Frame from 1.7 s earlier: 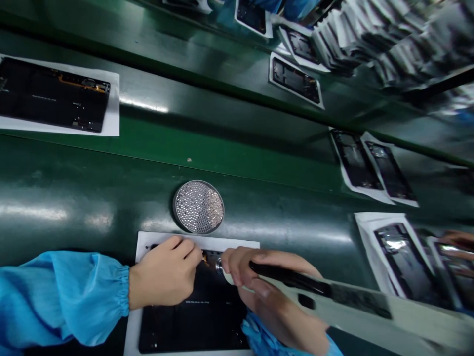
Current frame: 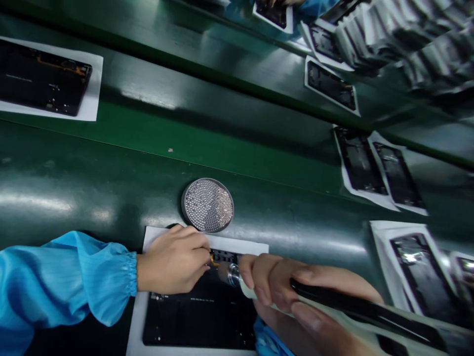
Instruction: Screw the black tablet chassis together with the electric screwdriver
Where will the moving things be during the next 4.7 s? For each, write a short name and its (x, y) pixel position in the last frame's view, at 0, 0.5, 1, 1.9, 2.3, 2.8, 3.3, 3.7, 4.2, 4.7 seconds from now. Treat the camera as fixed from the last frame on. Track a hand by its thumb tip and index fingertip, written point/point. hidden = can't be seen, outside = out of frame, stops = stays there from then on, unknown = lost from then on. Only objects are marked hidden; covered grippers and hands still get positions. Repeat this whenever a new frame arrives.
pale green electric screwdriver: (378, 331) (370, 321) (433, 270) (338, 286) (333, 286) (335, 289) (342, 234) (325, 228) (353, 283) (330, 284)
left hand: (209, 266)/(202, 267) (208, 265)/(201, 264) (204, 253)/(203, 248) (206, 264)/(197, 263) (206, 266)/(195, 266) (205, 264)/(194, 264) (208, 266)/(204, 255) (209, 278)/(209, 253) (203, 269)/(197, 259) (202, 267)/(194, 263)
right hand: (309, 304)/(311, 282) (298, 293)/(304, 274) (318, 242)/(323, 212) (258, 256)/(276, 244) (254, 257)/(270, 244) (252, 261)/(265, 252) (252, 214)/(268, 202) (245, 213)/(259, 202) (273, 254)/(293, 239) (248, 258)/(258, 243)

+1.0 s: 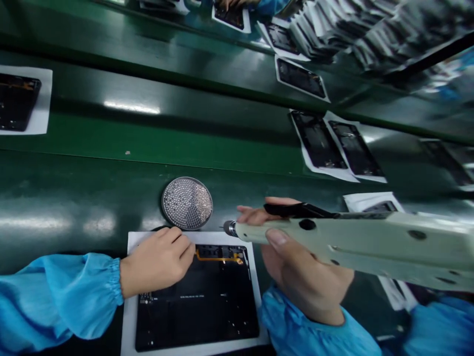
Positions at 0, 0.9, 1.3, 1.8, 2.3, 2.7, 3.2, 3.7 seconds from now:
pale green electric screwdriver: (348, 242) (281, 267) (277, 268) (281, 271) (275, 221) (263, 218) (284, 263) (270, 267)
left hand: (187, 253)/(188, 248) (191, 263)/(184, 263) (192, 265)/(182, 266) (191, 263)/(182, 264) (192, 265)/(190, 254) (195, 276)/(194, 251) (189, 268)/(184, 260) (187, 266)/(180, 264)
right hand: (267, 230)/(271, 202) (225, 249)/(233, 237) (222, 251)/(227, 237) (221, 255)/(226, 245) (213, 211)/(221, 200) (207, 211)/(215, 200) (231, 246)/(241, 231) (214, 253)/(216, 238)

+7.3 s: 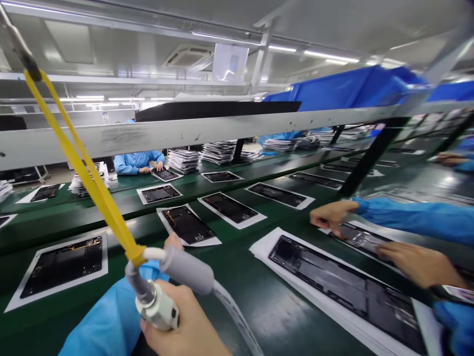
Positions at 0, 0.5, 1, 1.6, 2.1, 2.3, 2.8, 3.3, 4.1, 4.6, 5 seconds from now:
pale green electric screwdriver: (159, 305) (163, 321) (169, 342) (110, 331) (112, 335) (109, 336) (106, 336) (106, 336) (106, 337) (127, 323) (124, 335)
black tablet chassis on white sheet: hidden (185, 264) outside outside stops

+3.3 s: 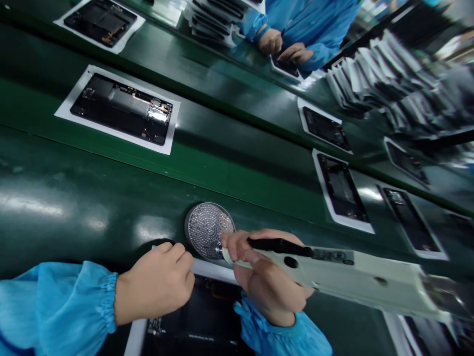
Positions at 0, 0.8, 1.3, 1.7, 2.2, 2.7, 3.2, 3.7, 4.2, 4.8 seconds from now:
pale green electric screwdriver: (333, 272) (328, 270) outside outside outside (361, 345) (344, 340) (385, 340) (341, 277) (346, 285)
left hand: (183, 274)/(177, 280) (183, 273)/(178, 280) (184, 276)/(183, 279) (194, 276)/(189, 276) (195, 282)/(185, 282) (199, 289)/(188, 288) (201, 292)/(190, 289) (202, 294)/(203, 279) (204, 303)/(205, 278) (201, 302)/(204, 278)
right hand: (248, 248)/(258, 238) (248, 249)/(258, 237) (414, 316)/(387, 259) (341, 292)/(354, 260) (267, 293)/(285, 281) (258, 291)/(274, 281) (249, 290)/(261, 284) (278, 285)/(300, 273) (249, 246)/(267, 237) (257, 253)/(275, 240)

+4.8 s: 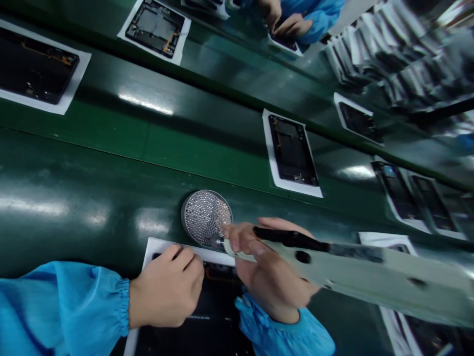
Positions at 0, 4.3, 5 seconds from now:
pale green electric screwdriver: (348, 269) hidden (335, 213)
black tablet chassis on white sheet: (293, 150) (224, 296) (223, 292)
left hand: (201, 290)/(203, 266) (172, 250)/(189, 247) (193, 263)/(192, 259)

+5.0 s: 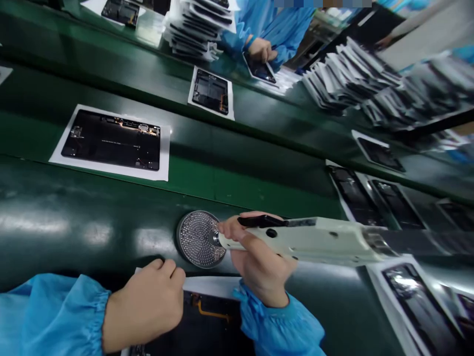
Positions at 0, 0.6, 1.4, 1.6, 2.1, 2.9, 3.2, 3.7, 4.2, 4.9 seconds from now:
pale green electric screwdriver: (304, 240) (300, 241) (297, 241) (297, 240) (387, 349) outside outside outside outside outside
left hand: (168, 300)/(167, 294) (164, 310)/(165, 302) (165, 305)/(163, 295) (165, 304)/(163, 293) (184, 295)/(181, 296) (186, 302)/(177, 298) (186, 309)/(176, 306) (186, 310)/(177, 308) (188, 311)/(178, 307) (190, 306)/(179, 304)
right hand: (238, 229)/(246, 221) (238, 230)/(246, 222) (235, 229)/(242, 224) (235, 229)/(243, 221) (290, 311)/(285, 272) (236, 307)/(245, 297) (237, 309)/(246, 301) (236, 308)/(244, 300) (235, 307)/(245, 299) (226, 305)/(237, 296)

